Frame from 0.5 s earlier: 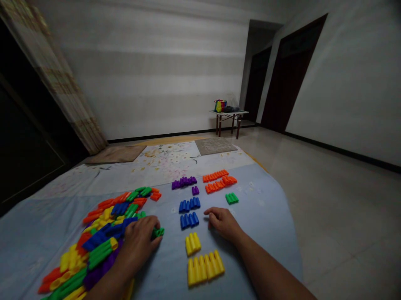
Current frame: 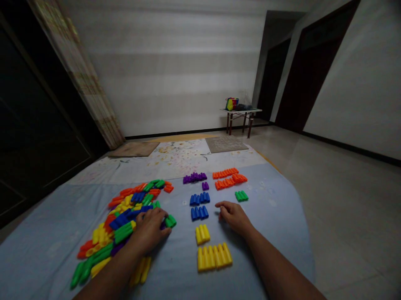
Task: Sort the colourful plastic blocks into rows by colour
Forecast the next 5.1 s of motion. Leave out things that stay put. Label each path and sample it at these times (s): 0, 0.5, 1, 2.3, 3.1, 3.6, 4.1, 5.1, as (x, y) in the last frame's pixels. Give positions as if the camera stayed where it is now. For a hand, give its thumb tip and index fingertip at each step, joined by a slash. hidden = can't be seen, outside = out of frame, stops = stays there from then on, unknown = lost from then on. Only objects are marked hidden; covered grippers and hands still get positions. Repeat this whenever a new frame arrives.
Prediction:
green two-tube block: (170, 222) (210, 190) (234, 195) stops
green three-tube block: hidden hidden hidden hidden (126, 228) (188, 198) (221, 197) (224, 198)
left hand: (168, 229)/(169, 219) (207, 197)/(206, 186) (232, 201)/(232, 191) (149, 253)/(154, 243) (127, 231)/(128, 228) (191, 200)/(190, 199) (225, 201)/(221, 189) (221, 202)/(223, 192)
right hand: (221, 208)/(215, 207) (234, 197)/(228, 194) (261, 186)/(256, 184) (226, 212)/(223, 212) (235, 210)/(230, 208) (228, 220)/(223, 219) stops

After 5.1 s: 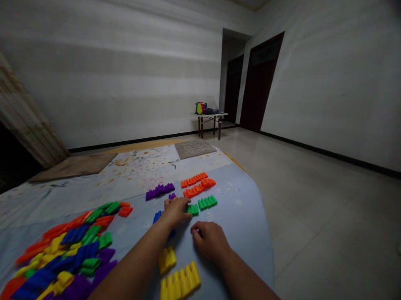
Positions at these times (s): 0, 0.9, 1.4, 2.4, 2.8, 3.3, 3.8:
green two-tube block: hidden hidden hidden (112, 267) (123, 286) (120, 288) (142, 249)
left hand: (190, 215)/(192, 203) (166, 201)/(164, 196) (74, 277)/(80, 266) (103, 281)/(111, 265) (124, 296)/(128, 282) (124, 298)/(119, 279) (143, 261)/(143, 243)

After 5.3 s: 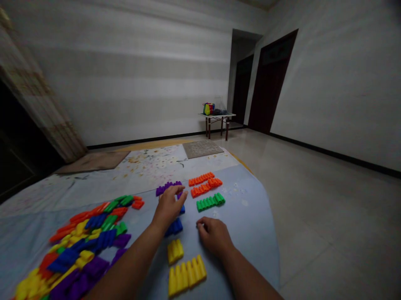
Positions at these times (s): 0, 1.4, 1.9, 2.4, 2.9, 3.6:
blue three-tube block: hidden (146, 258) (145, 265) (148, 235) (159, 214) (159, 217)
left hand: (187, 193)/(186, 189) (141, 264)/(148, 255) (149, 273)/(148, 258) (145, 246)/(150, 227) (155, 222)/(161, 206) (150, 256)/(155, 263)

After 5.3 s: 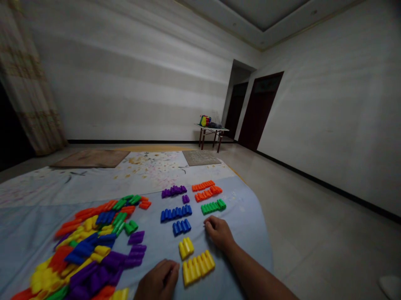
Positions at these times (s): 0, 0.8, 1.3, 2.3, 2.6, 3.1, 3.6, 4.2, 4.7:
small yellow block: hidden hidden hidden hidden hidden (157, 235) (167, 240) (201, 226) (206, 235)
purple two-tube block: hidden hidden hidden hidden (110, 251) (142, 237) (152, 243) (144, 241) (148, 243)
purple two-tube block: hidden hidden hidden hidden (94, 267) (127, 243) (139, 248) (130, 248) (136, 247)
right hand: (209, 224)/(205, 226) (209, 217)/(206, 218) (208, 220)/(205, 220) (208, 220)/(204, 220) (208, 220)/(204, 220) (205, 220)/(201, 218) (164, 246)/(162, 234) (200, 232)/(197, 223) (204, 237)/(208, 228)

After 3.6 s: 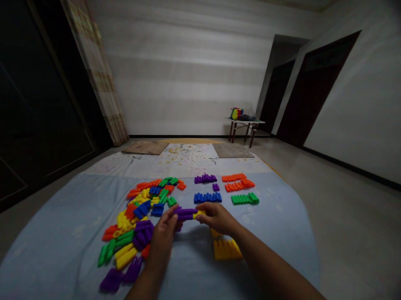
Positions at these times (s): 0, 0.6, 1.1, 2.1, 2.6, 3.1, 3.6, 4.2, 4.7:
small yellow block: (199, 215) (230, 212) (234, 221) (244, 241) (243, 245) stops
purple two-tube block: (187, 214) (181, 211) (184, 213) (184, 213) (192, 217) (208, 216) (233, 213) (224, 191) (209, 186)
purple two-tube block: (177, 215) (170, 214) (175, 215) (174, 216) (180, 221) (188, 225) (196, 229) (195, 228) (191, 228)
left hand: (179, 214)/(177, 205) (174, 214)/(169, 208) (178, 215)/(173, 208) (178, 215)/(172, 209) (185, 219)/(180, 212) (191, 223)/(187, 218) (196, 228)/(194, 223) (198, 230)/(194, 227) (197, 231)/(195, 229)
right hand: (196, 218)/(195, 210) (229, 216)/(226, 208) (232, 222)/(237, 215) (249, 254)/(237, 234) (218, 226)/(214, 214) (207, 217)/(207, 212) (231, 210)/(231, 205) (225, 197)/(221, 185) (211, 190)/(205, 182)

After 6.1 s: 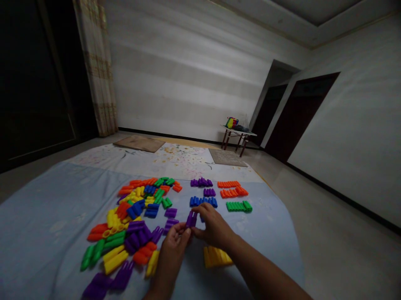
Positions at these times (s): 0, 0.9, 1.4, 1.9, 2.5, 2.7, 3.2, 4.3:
purple two-tube block: (192, 219) (201, 191) stops
yellow three-tube block: (153, 263) (153, 263) (153, 263) (153, 263) (160, 256) (170, 233) (225, 216) (223, 231)
left hand: (191, 228)/(187, 225) (194, 236)/(196, 235) (198, 239)/(200, 258) (203, 248)/(202, 268) (205, 260)/(209, 277) (198, 249)/(202, 266) (185, 228)/(191, 241) (182, 227)/(187, 239)
right hand: (196, 227)/(193, 209) (201, 191)/(198, 187) (171, 239)/(172, 218) (171, 247)/(165, 225) (167, 255)/(157, 251) (172, 242)/(172, 228) (222, 217)/(230, 220) (224, 237)/(219, 221)

